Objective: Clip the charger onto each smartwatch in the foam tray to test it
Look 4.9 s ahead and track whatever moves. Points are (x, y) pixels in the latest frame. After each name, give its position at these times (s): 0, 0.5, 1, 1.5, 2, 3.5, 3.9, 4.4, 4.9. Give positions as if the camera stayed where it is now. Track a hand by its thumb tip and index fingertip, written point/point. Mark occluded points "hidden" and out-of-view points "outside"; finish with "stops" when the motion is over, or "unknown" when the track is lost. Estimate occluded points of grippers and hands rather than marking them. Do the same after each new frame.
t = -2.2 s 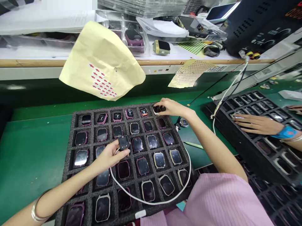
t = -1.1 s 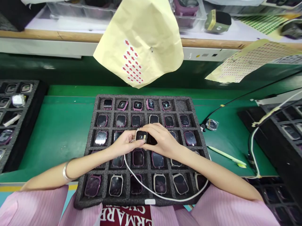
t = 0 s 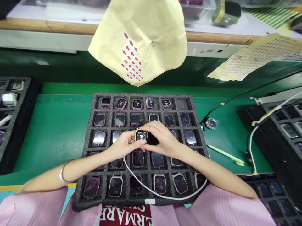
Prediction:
black charger clip with white cable: (140, 138) (142, 135) (144, 135) (151, 139) (147, 143) (151, 139) (150, 138) (147, 139) (146, 142)
gold smartwatch: (142, 136) (183, 102) stops
purple smartwatch: (185, 119) (185, 119) (189, 121) (161, 139) (149, 141) (189, 121) (187, 120) stops
purple smartwatch: (169, 120) (169, 120) (169, 120) (169, 120) (169, 120) (169, 120) (172, 120) (155, 139) (148, 140)
left hand: (147, 140)/(145, 141) (148, 146)/(145, 142) (149, 146)/(147, 142) (160, 159)/(156, 146) (156, 146)/(151, 145) (158, 153)/(155, 145) (153, 152)/(153, 145) (156, 155)/(156, 142) (154, 146)/(151, 144)
right hand: (141, 146)/(139, 132) (182, 106)/(184, 97) (189, 124)/(184, 116) (163, 147)/(161, 133) (148, 148)/(146, 135) (184, 125)/(181, 115) (171, 125)/(169, 116) (157, 144)/(155, 132) (148, 148)/(147, 138)

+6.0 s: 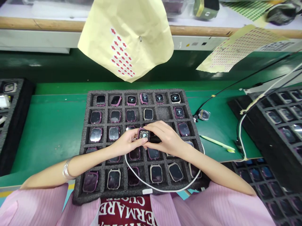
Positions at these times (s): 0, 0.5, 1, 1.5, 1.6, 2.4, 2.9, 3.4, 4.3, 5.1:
black charger clip with white cable: (143, 136) (134, 132) (134, 130) (129, 134) (130, 136) (131, 137) (131, 138) (129, 145) (131, 138) (131, 134)
purple smartwatch: (144, 134) (163, 113) stops
gold smartwatch: (148, 114) (148, 114) (147, 113) (130, 132) (131, 134) (132, 135) (131, 136) (128, 144) (131, 137) (132, 132)
left hand: (149, 139)/(147, 140) (140, 142)/(141, 137) (138, 144)/(139, 137) (137, 137)/(134, 137) (137, 138)/(135, 138) (137, 139)/(134, 142) (136, 141)/(135, 141) (133, 149)/(135, 151) (136, 143)/(134, 143) (136, 138)/(136, 140)
right hand: (143, 144)/(142, 131) (161, 117)/(160, 106) (145, 120)/(146, 111) (133, 138)/(128, 127) (132, 140)/(128, 128) (132, 145)/(129, 129) (131, 144)/(128, 131) (136, 148)/(129, 137) (133, 142)/(129, 130) (131, 142)/(129, 127)

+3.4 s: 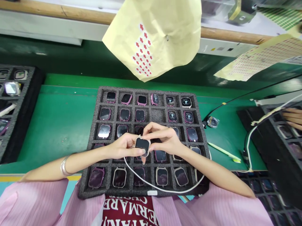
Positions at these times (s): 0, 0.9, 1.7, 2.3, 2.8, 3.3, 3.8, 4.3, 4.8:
black charger clip with white cable: (141, 147) (142, 140) (142, 135) (143, 139) (144, 137) (133, 131) (129, 133) (128, 135) (130, 137)
gold smartwatch: (142, 146) (143, 138) (144, 134) (143, 139) (146, 135) (152, 124) (157, 114) stops
purple smartwatch: (140, 116) (140, 116) (140, 116) (140, 116) (140, 116) (140, 115) (131, 131) (129, 134) (130, 135)
left hand: (146, 152)/(146, 153) (147, 145)/(144, 145) (147, 140)/(146, 142) (147, 143)/(145, 146) (149, 147)/(148, 139) (139, 143)/(139, 137) (137, 144)/(135, 137) (133, 139)/(133, 138) (133, 140)/(133, 141)
right hand: (150, 151)/(143, 139) (143, 143)/(142, 131) (142, 144)/(141, 129) (148, 146)/(142, 133) (147, 142)/(145, 128) (145, 121)/(143, 111) (134, 139)/(129, 126) (131, 141)/(125, 128) (131, 145)/(128, 129)

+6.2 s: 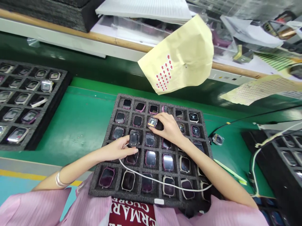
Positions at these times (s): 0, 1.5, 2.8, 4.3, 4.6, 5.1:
black charger clip with white cable: (134, 138) (130, 141) (129, 137) (112, 140) (113, 141) (112, 143)
purple smartwatch: (137, 121) (132, 140) (138, 133) (137, 119) stops
purple smartwatch: (120, 117) (120, 117) (120, 117) (118, 140) (115, 139) (114, 141)
left hand: (139, 149)/(138, 146) (135, 143)/(133, 145) (136, 150)/(136, 141) (120, 150)/(120, 142) (118, 144)/(120, 142) (117, 143)/(117, 144)
right hand: (152, 126)/(153, 118) (133, 148)/(129, 133) (136, 136)/(136, 125) (119, 146)/(112, 137) (117, 146)/(108, 136) (116, 146)/(108, 134)

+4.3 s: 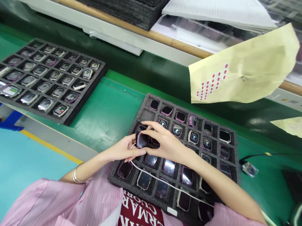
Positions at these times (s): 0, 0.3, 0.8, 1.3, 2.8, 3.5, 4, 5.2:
black charger clip with white cable: (139, 139) (139, 140) (138, 141) (139, 141) (136, 148) (136, 147) (138, 149) (137, 149)
purple smartwatch: (143, 140) (140, 138) (139, 140) (140, 140) (147, 116) stops
purple smartwatch: (141, 128) (141, 128) (141, 128) (141, 128) (141, 131) (140, 146) (139, 148) (138, 148)
left hand: (147, 151)/(145, 143) (146, 145)/(144, 142) (145, 143)/(142, 144) (144, 143)/(144, 143) (141, 159)/(141, 153) (146, 151)/(143, 147) (144, 152)/(142, 152) (142, 152)/(142, 150)
right hand: (145, 147)/(140, 136) (142, 146)/(136, 133) (141, 146)/(137, 132) (141, 147)/(138, 133) (141, 137)/(146, 131) (143, 155)/(139, 142) (141, 154)/(138, 141) (140, 155)/(138, 141)

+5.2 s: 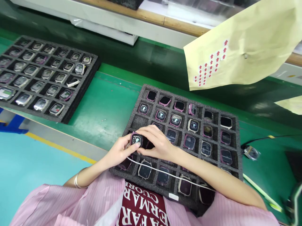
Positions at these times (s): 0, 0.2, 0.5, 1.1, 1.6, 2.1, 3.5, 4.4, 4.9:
black charger clip with white cable: (136, 141) (136, 141) (135, 140) (138, 139) (147, 147) (149, 151) (154, 140) (154, 135) (160, 141)
purple smartwatch: (137, 140) (137, 140) (138, 139) (140, 123) stops
purple smartwatch: hidden hidden hidden (156, 130) (150, 147) (152, 151) (156, 139) (165, 128) (163, 125)
left hand: (140, 143)/(140, 142) (140, 143)/(141, 142) (142, 146)/(142, 142) (145, 151)/(143, 144) (157, 158)/(153, 149) (158, 161)/(155, 150) (160, 144)/(160, 144) (164, 147)/(160, 137) (168, 152)/(161, 145)
right hand: (139, 146)/(135, 133) (138, 146)/(135, 133) (140, 145)/(138, 133) (155, 134)/(156, 127) (152, 157)/(149, 145) (153, 160)/(151, 148) (164, 143)/(157, 133) (162, 134)/(163, 121) (175, 136)/(180, 128)

